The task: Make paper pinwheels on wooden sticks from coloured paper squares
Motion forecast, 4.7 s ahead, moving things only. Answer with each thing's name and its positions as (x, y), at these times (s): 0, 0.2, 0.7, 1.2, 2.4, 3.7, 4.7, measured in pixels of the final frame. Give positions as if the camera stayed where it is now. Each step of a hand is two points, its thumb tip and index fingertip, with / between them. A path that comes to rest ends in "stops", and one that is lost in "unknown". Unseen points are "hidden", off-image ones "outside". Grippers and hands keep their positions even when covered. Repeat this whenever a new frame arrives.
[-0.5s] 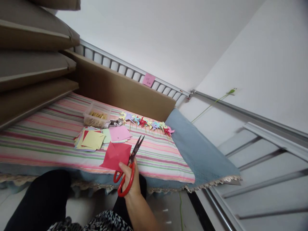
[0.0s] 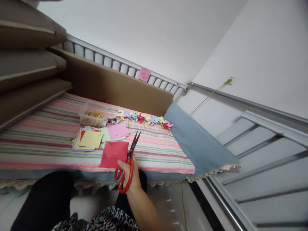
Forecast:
red paper square (pinwheel): (115, 155) (115, 155) (102, 169) (81, 160) (83, 157) (94, 162) (83, 159)
red-handled scissors: (128, 162) (128, 162) (123, 165) (110, 188) (106, 200) (114, 171) (103, 198)
right hand: (119, 160)/(125, 153) (121, 161)/(126, 153) (110, 172)/(111, 155) (102, 182)/(98, 181) (90, 199)/(92, 201) (102, 170)/(110, 157) (98, 191)/(91, 201)

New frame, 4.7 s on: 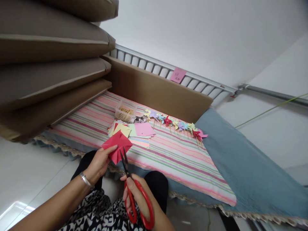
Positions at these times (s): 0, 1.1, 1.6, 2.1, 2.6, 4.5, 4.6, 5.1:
red paper square (pinwheel): (118, 146) (119, 146) (120, 146) (120, 145) (115, 136) (136, 119) (136, 119) (139, 120)
red-handled scissors: (132, 185) hidden (133, 186) (151, 174) (163, 166) (169, 135) (171, 142) (171, 142)
left hand: (119, 146)/(119, 144) (120, 146)/(119, 145) (122, 147)/(120, 144) (121, 146)/(120, 144) (116, 137)/(114, 133) (136, 118)/(136, 118) (136, 118)/(136, 118) (134, 117)/(135, 116)

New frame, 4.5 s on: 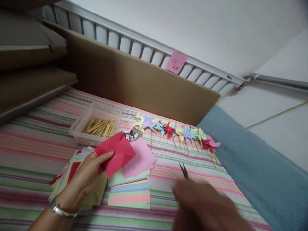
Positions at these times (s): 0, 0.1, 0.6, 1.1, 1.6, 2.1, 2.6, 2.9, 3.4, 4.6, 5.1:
red paper square (pinwheel): (116, 153) (116, 155) (123, 155) (121, 157) (120, 153) (109, 150) (112, 151) (117, 156) (120, 158) (123, 168) (124, 165)
red-handled scissors: (186, 175) (194, 194) stops
left hand: (116, 152)/(116, 149) (116, 153)/(116, 149) (111, 149)/(114, 147) (122, 158)/(123, 158) (121, 156)/(123, 155) (111, 151)/(109, 146) (114, 152)/(114, 151) (122, 159)/(123, 157) (124, 162)/(125, 159) (125, 170)/(126, 168) (125, 165)/(127, 163)
right hand: (164, 184)/(163, 169) (151, 160)/(151, 148) (130, 158)/(129, 157) (130, 159)/(129, 161) (128, 159)/(128, 159) (123, 172)/(114, 163) (118, 171)/(112, 170) (122, 166)/(119, 167) (125, 164)/(124, 167) (127, 167)/(134, 148) (128, 162)/(134, 147)

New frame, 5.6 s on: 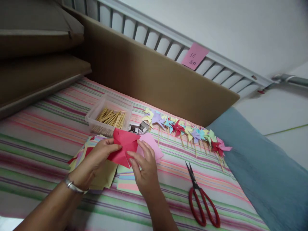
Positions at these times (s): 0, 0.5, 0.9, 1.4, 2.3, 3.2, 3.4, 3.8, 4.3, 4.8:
red paper square (pinwheel): (124, 147) (127, 146) (132, 150) (132, 150) (137, 171) (140, 157) (140, 156) (127, 150) (124, 149) (129, 154)
left hand: (125, 146)/(123, 145) (126, 149)/(125, 148) (132, 155)/(132, 153) (133, 157)/(133, 156) (135, 174)/(135, 175) (142, 156)/(143, 155) (141, 155)/(142, 155) (129, 148)/(127, 145) (126, 146)/(124, 146) (135, 155)/(134, 155)
right hand: (134, 158)/(127, 153) (129, 161)/(127, 161) (131, 159)/(132, 161) (133, 158)/(133, 163) (138, 171)/(138, 149) (142, 154)/(146, 143) (141, 154)/(146, 143) (147, 153)/(145, 143) (131, 161)/(126, 162) (133, 159)/(132, 161)

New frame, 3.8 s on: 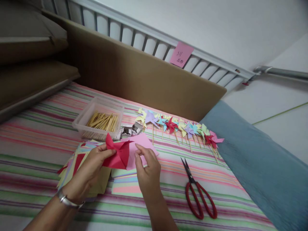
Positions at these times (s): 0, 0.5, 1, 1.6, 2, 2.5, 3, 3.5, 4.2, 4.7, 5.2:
red paper square (pinwheel): (118, 153) (115, 152) (120, 156) (120, 158) (122, 159) (128, 173) (131, 162) (126, 160) (115, 154) stops
left hand: (120, 150)/(118, 148) (117, 149)/(115, 150) (127, 157)/(126, 157) (126, 159)/(122, 161) (125, 160)/(122, 162) (126, 175)/(126, 176) (131, 157)/(129, 154) (130, 157)/(127, 158) (118, 150)/(117, 149) (116, 149)/(115, 149) (117, 151)/(116, 152)
right hand: (139, 154)/(136, 144) (123, 164)/(118, 165) (126, 162)/(125, 164) (127, 161)/(125, 164) (129, 161)/(128, 162) (133, 175)/(127, 154) (135, 160)/(138, 143) (130, 160)/(135, 144) (128, 161)/(128, 144) (129, 162)/(120, 162) (124, 165)/(120, 165)

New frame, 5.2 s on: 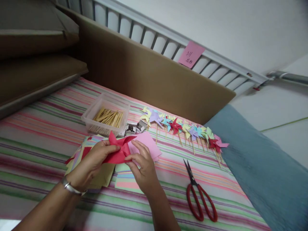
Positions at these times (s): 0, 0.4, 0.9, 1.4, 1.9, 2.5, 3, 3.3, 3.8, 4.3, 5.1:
red paper square (pinwheel): (120, 149) (124, 151) (125, 155) (127, 156) (126, 151) (123, 148) (125, 152) (129, 154) (129, 159) stops
small metal pin: hidden hidden hidden hidden (142, 159) (140, 158) (144, 155) (138, 155) (134, 156) stops
left hand: (123, 147)/(122, 148) (129, 154)/(129, 152) (131, 156)/(132, 153) (133, 158)/(132, 156) (129, 150)/(127, 151) (126, 148)/(124, 146) (129, 151)/(127, 149) (133, 153)/(133, 151) (136, 157)/(135, 158) (135, 157)/(134, 157) (134, 155)/(133, 155)
right hand: (129, 160)/(125, 160) (130, 157)/(131, 159) (132, 157)/(130, 160) (135, 158)/(132, 161) (148, 151)/(146, 153) (143, 159)/(140, 161) (144, 154)/(146, 156) (140, 156)/(138, 158) (137, 157)/(135, 160) (136, 157)/(133, 160) (137, 158)/(132, 153)

